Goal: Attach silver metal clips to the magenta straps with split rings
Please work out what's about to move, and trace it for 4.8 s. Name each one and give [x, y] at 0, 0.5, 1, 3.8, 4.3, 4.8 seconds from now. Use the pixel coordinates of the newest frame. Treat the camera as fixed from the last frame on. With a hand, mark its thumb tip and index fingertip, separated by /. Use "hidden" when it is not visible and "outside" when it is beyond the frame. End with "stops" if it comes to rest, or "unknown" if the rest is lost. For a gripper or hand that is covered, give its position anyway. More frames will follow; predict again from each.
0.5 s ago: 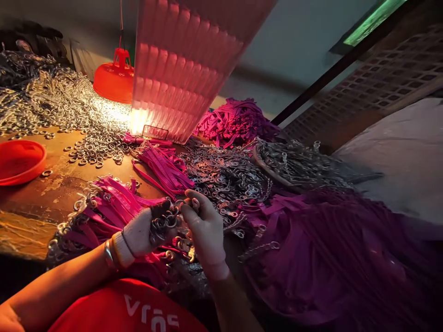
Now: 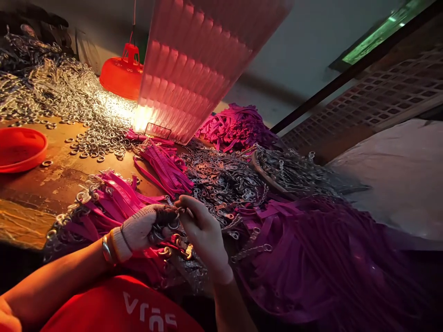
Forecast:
handful of silver split rings: [160, 228] [158, 229] [156, 227] [150, 234] [156, 233] [151, 227]
silver metal clip: [177, 210] [177, 209] [171, 206] [166, 220] [167, 220] [176, 222]
left hand: [176, 214]/[177, 216] [171, 212]/[175, 216] [172, 211]/[168, 223] [164, 226]/[166, 224] [168, 222]/[170, 226] [163, 212]/[165, 214]

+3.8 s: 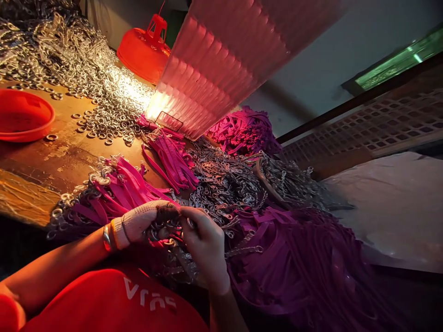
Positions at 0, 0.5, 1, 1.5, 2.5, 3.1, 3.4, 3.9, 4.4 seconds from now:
silver metal clip: [179, 213] [179, 212] [189, 216] [174, 206] [174, 208] [178, 215] [185, 213] [212, 201] [205, 200]
left hand: [177, 218]/[178, 216] [180, 214]/[181, 219] [176, 204]/[177, 206] [184, 211]/[181, 214] [176, 223]/[177, 213] [178, 216]/[171, 220] [183, 220]/[175, 227] [182, 189]/[180, 190] [179, 184]/[179, 183]
right hand: [185, 219]/[178, 212] [185, 222]/[177, 211] [195, 213]/[195, 208] [185, 212]/[180, 204] [178, 211]/[172, 198] [185, 216]/[178, 207] [187, 220]/[184, 228] [216, 203]/[205, 200] [211, 203]/[205, 193]

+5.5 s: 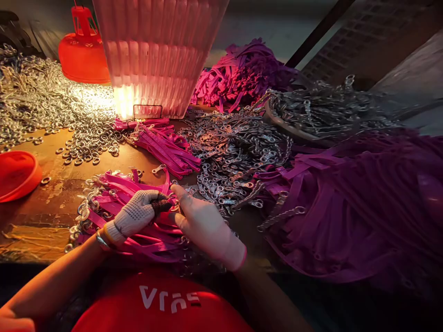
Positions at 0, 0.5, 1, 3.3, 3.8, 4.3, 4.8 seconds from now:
handful of silver split rings: hidden hidden hidden [153, 200] [164, 226] [159, 224] [158, 223]
silver metal clip: [173, 200] [174, 186] [164, 195] hidden hidden hidden hidden
magenta strap: [165, 185] [166, 187] [146, 190] hidden hidden hidden hidden
silver metal clip: hidden hidden hidden [265, 222] [262, 225] [210, 206] [178, 198]
left hand: [171, 201]/[165, 213] [164, 197]/[169, 198] [135, 176]/[136, 179] [161, 178]/[172, 190] [175, 204]/[180, 209] [169, 210]/[178, 204] [171, 201]/[170, 212]
right hand: [177, 206]/[171, 188] [177, 196]/[178, 189] [168, 202]/[158, 198] [280, 199]/[292, 197] [277, 198]/[281, 192] [216, 204]/[209, 199] [180, 203]/[177, 193]

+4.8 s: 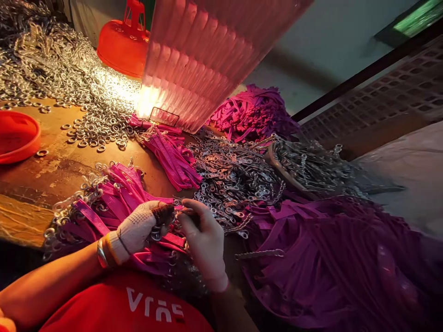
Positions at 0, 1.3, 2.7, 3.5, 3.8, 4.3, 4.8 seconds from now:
silver metal clip: [181, 208] [191, 210] [199, 204] [176, 209] [170, 210] [166, 215] [166, 216]
magenta strap: hidden hidden [181, 169] [174, 191] stops
left hand: [176, 210]/[171, 221] [172, 215]/[182, 209] [184, 171]/[184, 169] [179, 215]/[165, 225] [171, 222]/[159, 228] [167, 223]/[161, 230] [166, 221]/[160, 228]

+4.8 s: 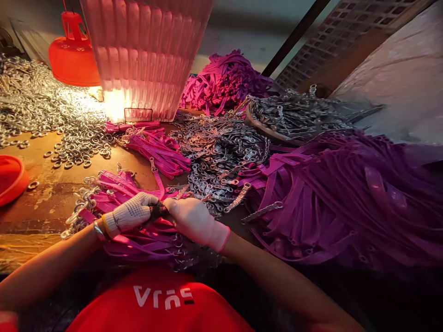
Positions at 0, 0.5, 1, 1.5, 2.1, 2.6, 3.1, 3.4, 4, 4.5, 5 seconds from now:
handful of silver split rings: hidden hidden hidden hidden hidden hidden hidden [154, 226] [161, 228] [164, 226] hidden
silver metal clip: [164, 208] [171, 210] [169, 207] [180, 214] hidden hidden hidden hidden hidden hidden hidden
magenta strap: [159, 183] [154, 187] [154, 184] [140, 206] hidden hidden hidden hidden hidden hidden hidden
silver metal clip: hidden hidden hidden hidden hidden hidden [255, 213] [254, 225] [168, 210] [175, 211] [192, 190]
left hand: [161, 212]/[157, 220] [169, 212]/[162, 225] [168, 212]/[166, 220] unknown
right hand: [169, 212]/[167, 207] [178, 210]/[172, 207] [177, 209]/[176, 211] [177, 221]/[172, 210] [179, 222]/[180, 214] [171, 221]/[178, 217] [266, 200]/[282, 201] [268, 206]/[273, 201] [177, 215]/[162, 205] [180, 217]/[188, 228] [198, 194]/[191, 194]

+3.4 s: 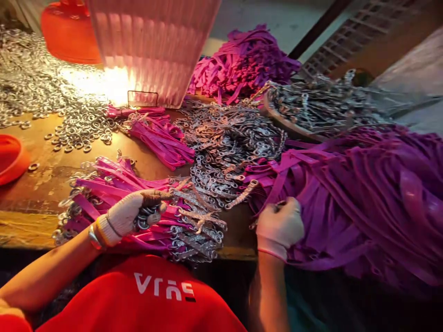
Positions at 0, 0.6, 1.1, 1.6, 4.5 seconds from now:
handful of silver split rings: [147, 216] [154, 218] [157, 217] hidden [146, 216]
silver metal clip: [255, 222] [163, 200] [171, 202] [191, 182] hidden
silver metal clip: [242, 195] [242, 195] [242, 195] [242, 195] [226, 188]
left hand: [161, 196]/[166, 198] [165, 213]/[163, 220] [170, 205]/[164, 215] [188, 155]/[188, 156] [161, 195]/[161, 203]
right hand: [273, 204]/[280, 199] [172, 206]/[157, 195] [176, 208]/[182, 221] [197, 186]/[190, 186] [231, 185]/[234, 182]

